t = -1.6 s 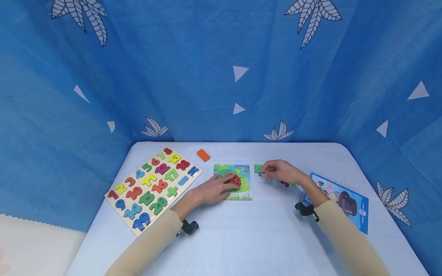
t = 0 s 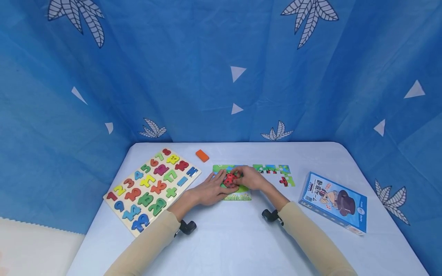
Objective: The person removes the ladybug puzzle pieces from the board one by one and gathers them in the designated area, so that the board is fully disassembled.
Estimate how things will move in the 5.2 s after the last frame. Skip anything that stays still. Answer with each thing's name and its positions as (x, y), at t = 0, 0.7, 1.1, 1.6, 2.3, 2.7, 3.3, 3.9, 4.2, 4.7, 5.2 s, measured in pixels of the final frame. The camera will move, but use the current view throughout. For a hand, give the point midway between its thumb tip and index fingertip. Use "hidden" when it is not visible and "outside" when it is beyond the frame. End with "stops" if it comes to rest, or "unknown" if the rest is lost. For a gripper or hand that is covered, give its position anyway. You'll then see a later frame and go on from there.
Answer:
red spotted ladybug body jigsaw piece: (231, 179) (232, 177) (253, 174) (271, 177) stops
right hand: (231, 179) (234, 174) (253, 170) (271, 175) (275, 177) stops

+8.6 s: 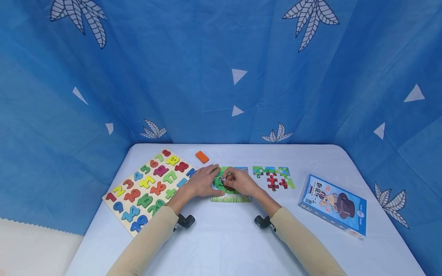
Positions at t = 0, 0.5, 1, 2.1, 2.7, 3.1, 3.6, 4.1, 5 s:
green ladybug head jigsaw piece: (220, 182) (220, 181) (231, 178) (259, 182) (259, 183) (259, 183) (259, 182) (259, 182) hidden
right hand: (223, 182) (223, 181) (235, 177) (263, 181) (262, 182) (262, 181) (262, 181) (262, 181) (250, 184)

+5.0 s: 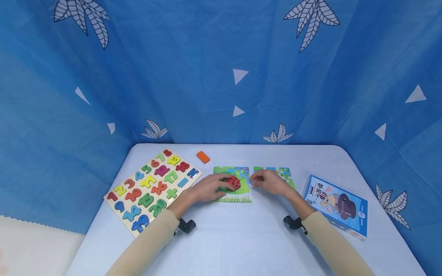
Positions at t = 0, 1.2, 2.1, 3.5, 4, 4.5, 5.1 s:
light green grass corner jigsaw piece: (244, 196) (244, 196) (244, 196) (243, 193) (264, 190) (284, 194) (290, 198)
right hand: (252, 183) (242, 190) (241, 191) (244, 189) (263, 186) (282, 189) (289, 193)

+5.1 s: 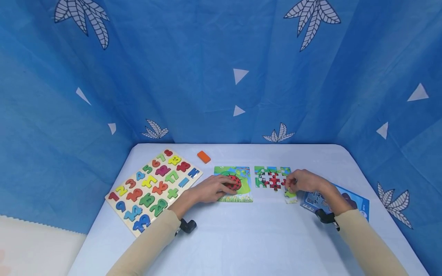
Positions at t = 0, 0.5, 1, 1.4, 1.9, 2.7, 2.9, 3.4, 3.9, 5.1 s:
right hand: (290, 192) (290, 192) (291, 193) (290, 194) (290, 194) (290, 191) (290, 191) (290, 190) (279, 181) (233, 192)

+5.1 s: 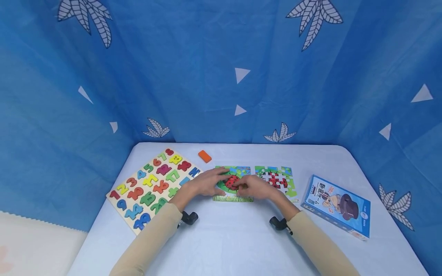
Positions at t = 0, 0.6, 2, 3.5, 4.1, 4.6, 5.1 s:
green grass edge jigsaw piece: (233, 195) (232, 195) (232, 194) (266, 188) (274, 195) stops
right hand: (234, 192) (232, 195) (235, 193) (266, 186) (274, 192) stops

